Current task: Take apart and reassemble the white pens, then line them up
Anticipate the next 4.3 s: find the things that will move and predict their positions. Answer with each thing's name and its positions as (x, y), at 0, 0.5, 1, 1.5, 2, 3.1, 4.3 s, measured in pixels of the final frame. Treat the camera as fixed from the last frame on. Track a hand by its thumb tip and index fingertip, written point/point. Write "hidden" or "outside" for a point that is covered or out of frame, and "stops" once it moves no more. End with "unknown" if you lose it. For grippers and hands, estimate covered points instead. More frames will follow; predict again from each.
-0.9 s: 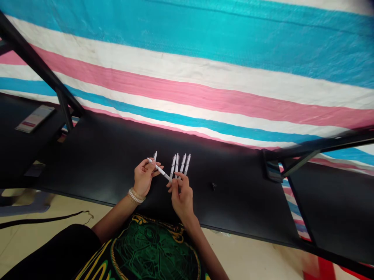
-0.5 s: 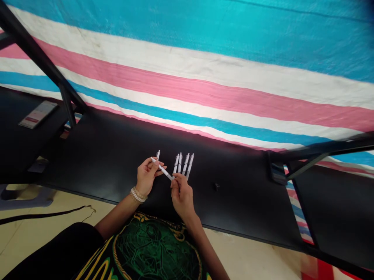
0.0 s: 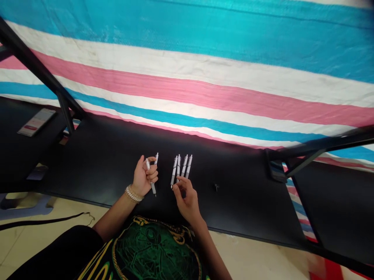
white pen: (151, 177) (152, 174) (172, 168) stops
white pen: (156, 162) (156, 162) (156, 162) (154, 164) (156, 170) (162, 170) (152, 164)
left hand: (148, 157)/(155, 159) (144, 155)/(152, 159) (159, 164)/(160, 156) (158, 159)/(159, 153) (156, 162)/(155, 156) (154, 159)/(153, 155) (146, 156)/(146, 153)
right hand: (175, 185)/(176, 178) (175, 187)/(176, 180) (167, 186)/(164, 183) (167, 181)/(167, 181) (166, 180)/(165, 176) (169, 179)/(168, 172) (172, 181)/(166, 175)

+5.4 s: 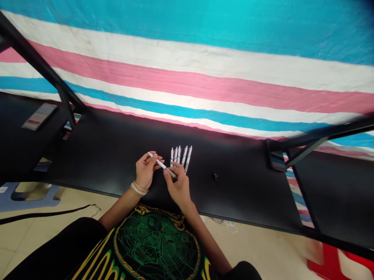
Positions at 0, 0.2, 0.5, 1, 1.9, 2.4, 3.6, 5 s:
white pen: (162, 165) (161, 164) (160, 163) (160, 165) (149, 168) (154, 167) (164, 161) (163, 161)
white pen: (175, 158) (175, 158) (175, 158) (175, 158) (175, 158) (175, 158) (171, 161) (169, 162)
white pen: (179, 158) (179, 158) (179, 158) (179, 158) (179, 158) (179, 158) (173, 161) (171, 162)
white pen: (183, 159) (183, 159) (183, 159) (183, 159) (183, 159) (183, 159) (176, 161) (175, 161)
white pen: (188, 159) (188, 159) (188, 159) (188, 159) (188, 159) (188, 159) (179, 160) (178, 160)
left hand: (156, 154)/(155, 153) (154, 154)/(153, 152) (154, 153)/(153, 151) (154, 154)/(153, 151) (144, 150)/(153, 151) (150, 148)/(157, 152) (165, 162)/(166, 156) (155, 158)/(155, 158)
right hand: (167, 172)/(168, 165) (168, 173)/(167, 168) (168, 172)/(168, 169) (168, 172)/(165, 173) (170, 176)/(167, 174) (183, 174)/(182, 173) (177, 171)/(175, 165) (179, 167)/(175, 165)

